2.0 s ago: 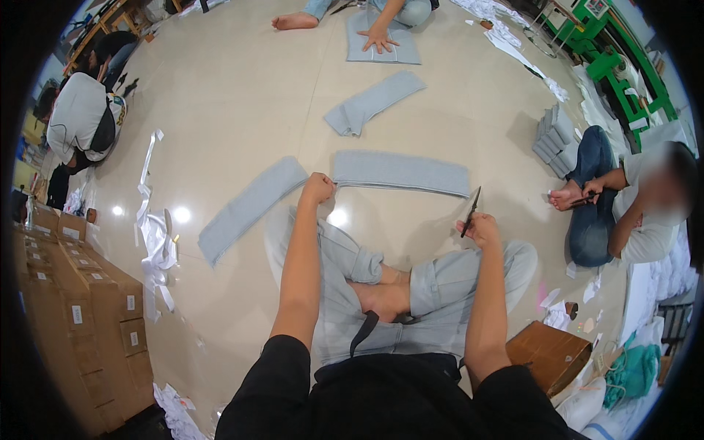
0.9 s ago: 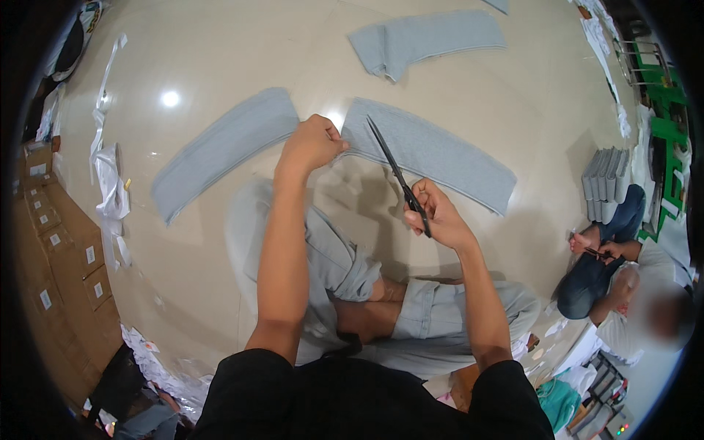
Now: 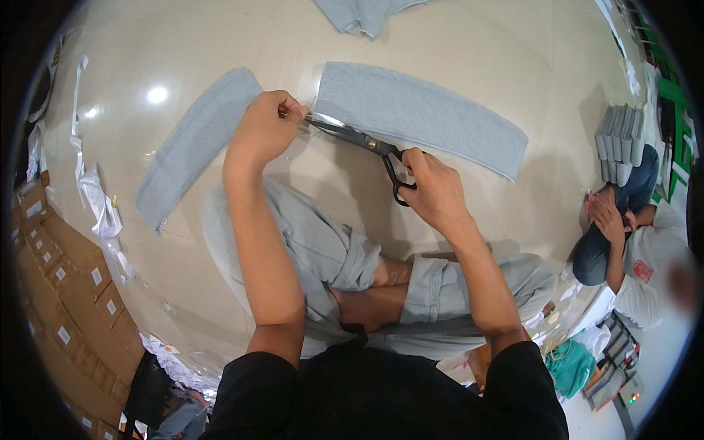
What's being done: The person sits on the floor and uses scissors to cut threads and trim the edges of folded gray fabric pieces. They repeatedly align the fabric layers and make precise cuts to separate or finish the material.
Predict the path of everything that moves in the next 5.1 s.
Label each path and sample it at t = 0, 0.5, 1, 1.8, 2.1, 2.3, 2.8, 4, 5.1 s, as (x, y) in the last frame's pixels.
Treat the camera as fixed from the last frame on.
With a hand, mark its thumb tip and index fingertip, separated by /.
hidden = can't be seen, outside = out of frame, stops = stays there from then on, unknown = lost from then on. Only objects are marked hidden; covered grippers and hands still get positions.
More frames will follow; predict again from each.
black tailor's scissors: (373, 145) (371, 144) (388, 133) (384, 179) (385, 178) (381, 178) (395, 182) (379, 172) (388, 176)
left hand: (301, 110)/(294, 117) (306, 109)/(296, 118) (274, 111)/(258, 112) (313, 138)/(308, 139) (315, 139)/(307, 141) (314, 141)/(308, 143) (299, 146)/(288, 144) (311, 141)/(305, 140) (319, 133)/(308, 131)
right hand: (401, 189)/(407, 162) (402, 184)/(407, 163) (398, 168)/(423, 160) (387, 206)/(414, 197) (386, 203)/(413, 194) (381, 202)/(411, 194) (404, 214)/(422, 198) (376, 197)/(408, 189) (393, 202)/(415, 194)

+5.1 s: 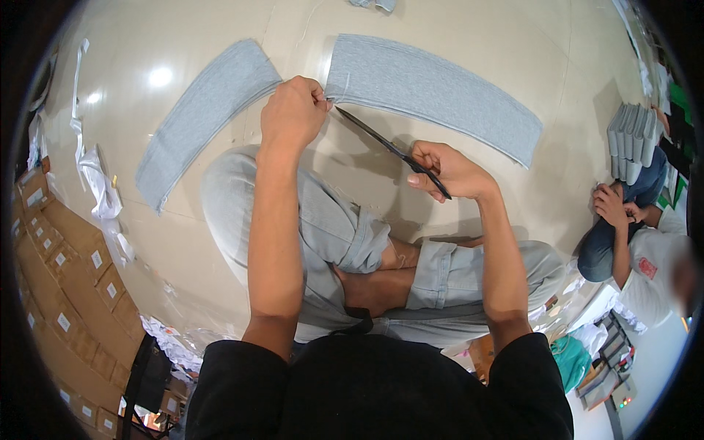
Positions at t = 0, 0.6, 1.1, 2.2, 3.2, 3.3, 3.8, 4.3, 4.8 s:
black tailor's scissors: (399, 154) (388, 148) (401, 169) (415, 169) (410, 183) (408, 181) (386, 170) (413, 175) (444, 171)
left hand: (328, 107)/(317, 105) (311, 111)/(302, 112) (294, 98)/(300, 81) (287, 98)/(281, 93) (307, 110)/(310, 101) (307, 110)/(310, 101) (256, 123)/(250, 125) (234, 130)/(231, 112) (235, 178)/(240, 156)
right hand: (404, 181)/(427, 173) (385, 177)/(416, 166) (402, 203)/(430, 190) (408, 196)/(424, 201) (404, 214)/(418, 218) (402, 213)/(417, 217) (373, 197)/(395, 200) (411, 213)/(440, 203) (449, 213)/(464, 190)

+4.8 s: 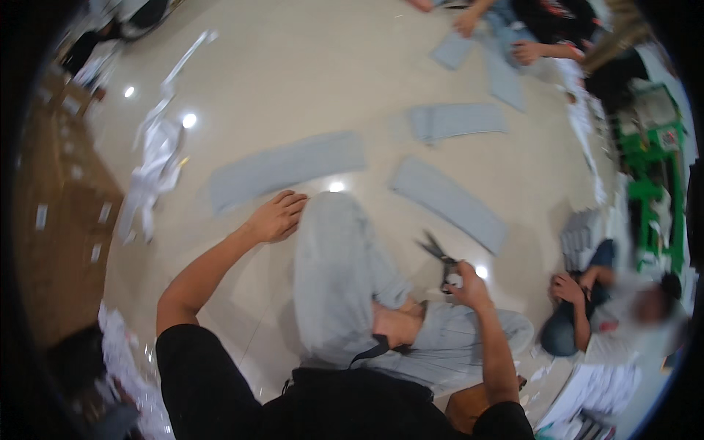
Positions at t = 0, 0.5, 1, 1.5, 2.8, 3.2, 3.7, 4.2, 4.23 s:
gray fabric strip: (286, 166) (286, 166) (286, 166) (286, 173) (385, 164) (441, 193) (448, 204) stops
left hand: (296, 226)/(308, 211) (241, 266)/(234, 263) (231, 185)/(225, 177) (338, 151)/(338, 136) (302, 165)/(296, 163) (411, 151)/(395, 150) (414, 162)/(397, 164) stops
right hand: (447, 288)/(458, 271) (438, 242)/(447, 237) (351, 142)/(356, 132) (354, 152)/(357, 149) (489, 163)/(487, 165) (517, 222)/(516, 224) (513, 227)/(512, 230) (507, 231)/(507, 234) (507, 231)/(507, 234)

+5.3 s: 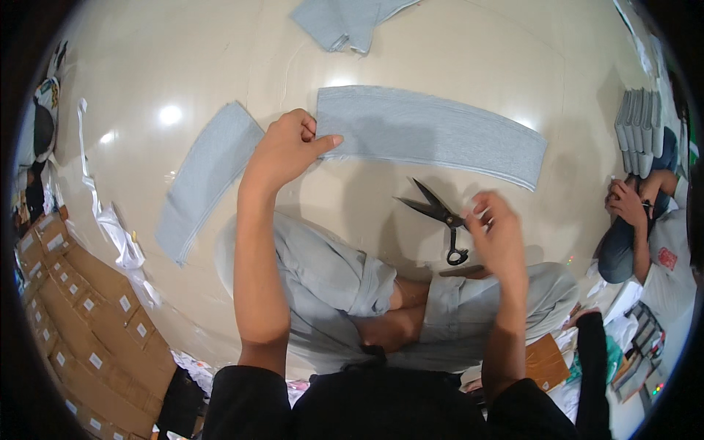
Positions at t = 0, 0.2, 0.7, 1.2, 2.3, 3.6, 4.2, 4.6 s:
black tailor's scissors: (449, 220) (451, 220) (449, 220) (437, 231) (402, 212) (408, 226) (403, 223) (403, 223)
gray fabric strip: (206, 174) (206, 174) (206, 174) (206, 174) (206, 174) (206, 174) (209, 175) (199, 190)
left hand: (339, 138)/(312, 140) (337, 133)/(310, 137) (343, 162)/(328, 163) (335, 162)/(328, 164) (327, 171)/(321, 175) (219, 193)/(217, 186) (180, 227)/(180, 224) (203, 149)/(193, 136)
right hand: (475, 212)/(484, 199) (462, 255)/(475, 228) (459, 260)/(470, 237) (458, 273)/(456, 255) (404, 244)/(416, 238) (410, 230)/(416, 214) (246, 114)/(253, 91) (241, 117)/(244, 105)

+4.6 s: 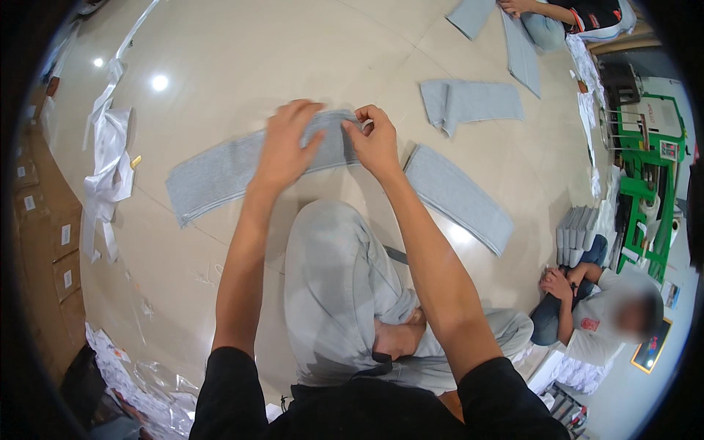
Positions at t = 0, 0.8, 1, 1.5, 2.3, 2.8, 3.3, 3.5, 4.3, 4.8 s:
gray fabric strip: (255, 161) (264, 158) (264, 159) (261, 160) (408, 170) (481, 212) (471, 206) stops
left hand: (319, 129)/(318, 112) (352, 129)/(348, 122) (351, 130)/(347, 124) (354, 128)/(350, 121) (251, 170)/(239, 164) (440, 153)/(426, 143) (422, 153)/(403, 144) (416, 152)/(396, 146) (390, 178)/(383, 166) (381, 179)/(379, 169)
right hand: (349, 126)/(355, 119) (379, 94)/(381, 100) (394, 84)/(394, 92) (377, 107)/(375, 107) (523, 166)/(515, 161) (512, 234)/(511, 235) (505, 229)/(504, 230) (509, 232)/(510, 233) (428, 284)/(434, 270) (424, 288)/(428, 276)

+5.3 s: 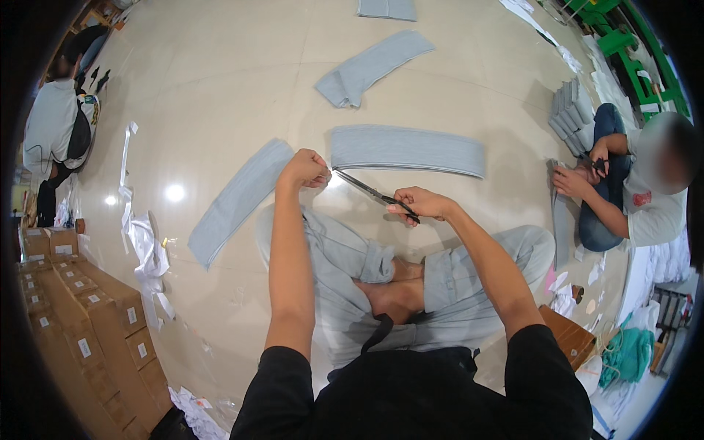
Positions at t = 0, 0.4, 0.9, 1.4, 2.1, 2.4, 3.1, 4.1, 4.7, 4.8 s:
black tailor's scissors: (381, 197) (378, 194) (411, 213) stops
gray fabric strip: (239, 198) (239, 198) (239, 198) (239, 198) (235, 203) (275, 169) (409, 150) stops
left hand: (328, 172)/(323, 167) (329, 175)/(323, 168) (267, 200)/(266, 196) (220, 292)/(207, 284) (243, 205)/(230, 181) (227, 215)/(222, 213) (345, 129)/(335, 132) (339, 146)/(329, 148) (334, 168)/(326, 158) (331, 168)/(324, 159)
right hand: (386, 210)/(401, 212) (381, 208)/(395, 206) (433, 230)/(439, 216) (325, 170)/(326, 159) (267, 164)/(269, 158) (330, 112)/(334, 108) (477, 152)/(483, 150) (485, 153)/(487, 155) (444, 232)/(441, 222) (440, 235)/(439, 223)

